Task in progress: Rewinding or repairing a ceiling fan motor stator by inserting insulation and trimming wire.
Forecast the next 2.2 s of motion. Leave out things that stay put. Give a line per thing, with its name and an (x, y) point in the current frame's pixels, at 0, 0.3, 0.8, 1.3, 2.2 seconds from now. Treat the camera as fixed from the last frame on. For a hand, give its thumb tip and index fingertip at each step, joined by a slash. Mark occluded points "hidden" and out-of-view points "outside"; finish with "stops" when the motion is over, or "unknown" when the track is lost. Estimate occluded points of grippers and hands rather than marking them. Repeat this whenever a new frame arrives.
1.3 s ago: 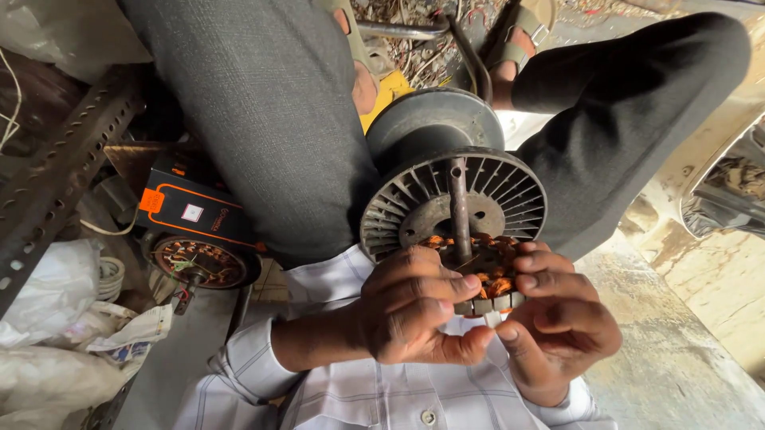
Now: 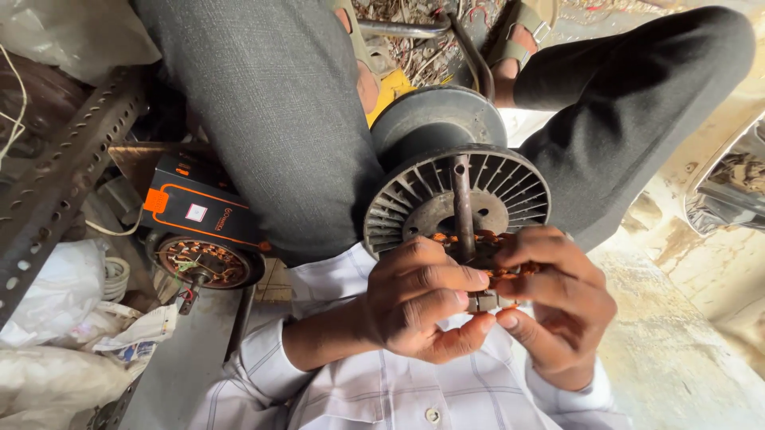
copper-wound fan stator with shaft: (480, 272) (485, 278) (494, 284) (506, 306) (545, 358)
small insulation paper piece: hidden hidden hidden (597, 11) (692, 36)
left hand: (495, 318)/(457, 301) (499, 321)/(457, 296) (498, 315)/(456, 309) (509, 333)/(489, 309) (476, 371)/(459, 337)
right hand: (504, 314)/(511, 283) (504, 324)/(505, 297) (510, 323)/(514, 287) (614, 3)/outside (702, 47)/(721, 38)

